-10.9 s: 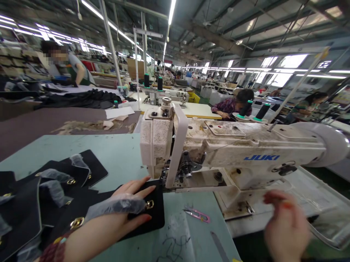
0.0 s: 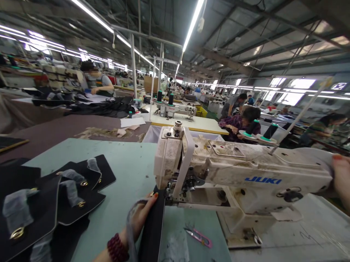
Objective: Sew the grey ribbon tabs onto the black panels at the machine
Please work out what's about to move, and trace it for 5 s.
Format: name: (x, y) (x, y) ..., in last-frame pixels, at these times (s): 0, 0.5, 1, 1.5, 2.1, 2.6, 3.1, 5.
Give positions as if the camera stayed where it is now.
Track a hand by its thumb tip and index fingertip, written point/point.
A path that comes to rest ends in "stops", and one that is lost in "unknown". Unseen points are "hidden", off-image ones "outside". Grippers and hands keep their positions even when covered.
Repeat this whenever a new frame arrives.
black panel with grey ribbon handle: (150, 229) (104, 248) outside (110, 198) (110, 198) (110, 198) hidden hidden
black panel with grey ribbon handle: (26, 213) (26, 213) (26, 213) (41, 209) (122, 256) (128, 214) (146, 192) (146, 186)
left hand: (156, 194)/(162, 191) (118, 211)/(110, 198) (120, 238)/(105, 211) outside/(4, 237) unknown

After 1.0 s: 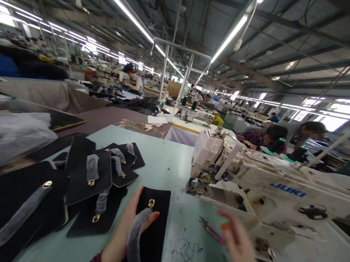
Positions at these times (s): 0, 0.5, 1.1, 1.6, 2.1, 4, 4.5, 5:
black panel with grey ribbon handle: (149, 226) (162, 173) (162, 173) (162, 173) hidden hidden hidden hidden
black panel with grey ribbon handle: (90, 175) (95, 175) (148, 226) (155, 195) (170, 181) (170, 177) stops
left hand: (154, 209)/(142, 187) (72, 203)/(86, 184) unknown
right hand: (204, 228)/(203, 217) (167, 186)/(172, 182) (156, 224)/(151, 223) (174, 209)/(172, 223) (187, 189)/(181, 204) unknown

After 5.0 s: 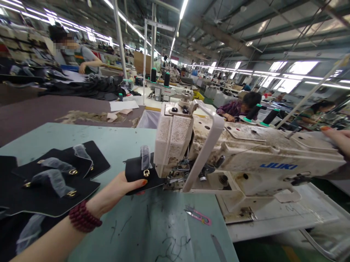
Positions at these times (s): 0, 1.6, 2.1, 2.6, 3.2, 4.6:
black panel with grey ribbon handle: (144, 173) (131, 188) (134, 186) (138, 188) (136, 188) (128, 197)
left hand: (150, 179)/(150, 176) (149, 199)/(146, 200) (148, 197)/(148, 198) (134, 207)/(135, 206) (121, 215)/(124, 212) (141, 201)/(155, 179)

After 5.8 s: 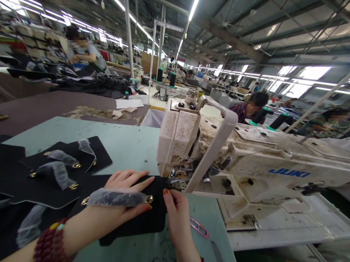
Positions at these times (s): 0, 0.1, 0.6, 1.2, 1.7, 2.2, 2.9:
black panel with grey ribbon handle: (123, 207) (123, 207) (121, 201) (128, 192) (129, 192) (128, 192) (131, 186)
left hand: (146, 204)/(153, 182) (147, 203)/(153, 180) (148, 199)/(154, 181) (149, 190)/(153, 176) (151, 189)/(152, 178) (150, 191)/(153, 177) (153, 175)/(145, 180)
right hand: (165, 190)/(164, 204) (166, 190)/(163, 203) (165, 198)/(160, 214) (163, 202)/(155, 217) (163, 202)/(156, 220) (162, 202)/(157, 221) (165, 186)/(160, 204)

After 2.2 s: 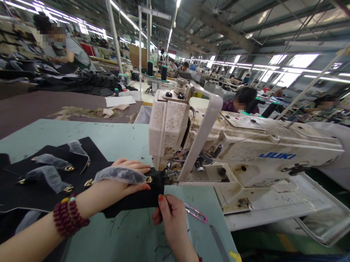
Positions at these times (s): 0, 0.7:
left hand: (148, 185)/(150, 172) (150, 170)/(143, 176)
right hand: (161, 194)/(157, 213) (162, 179)/(159, 196)

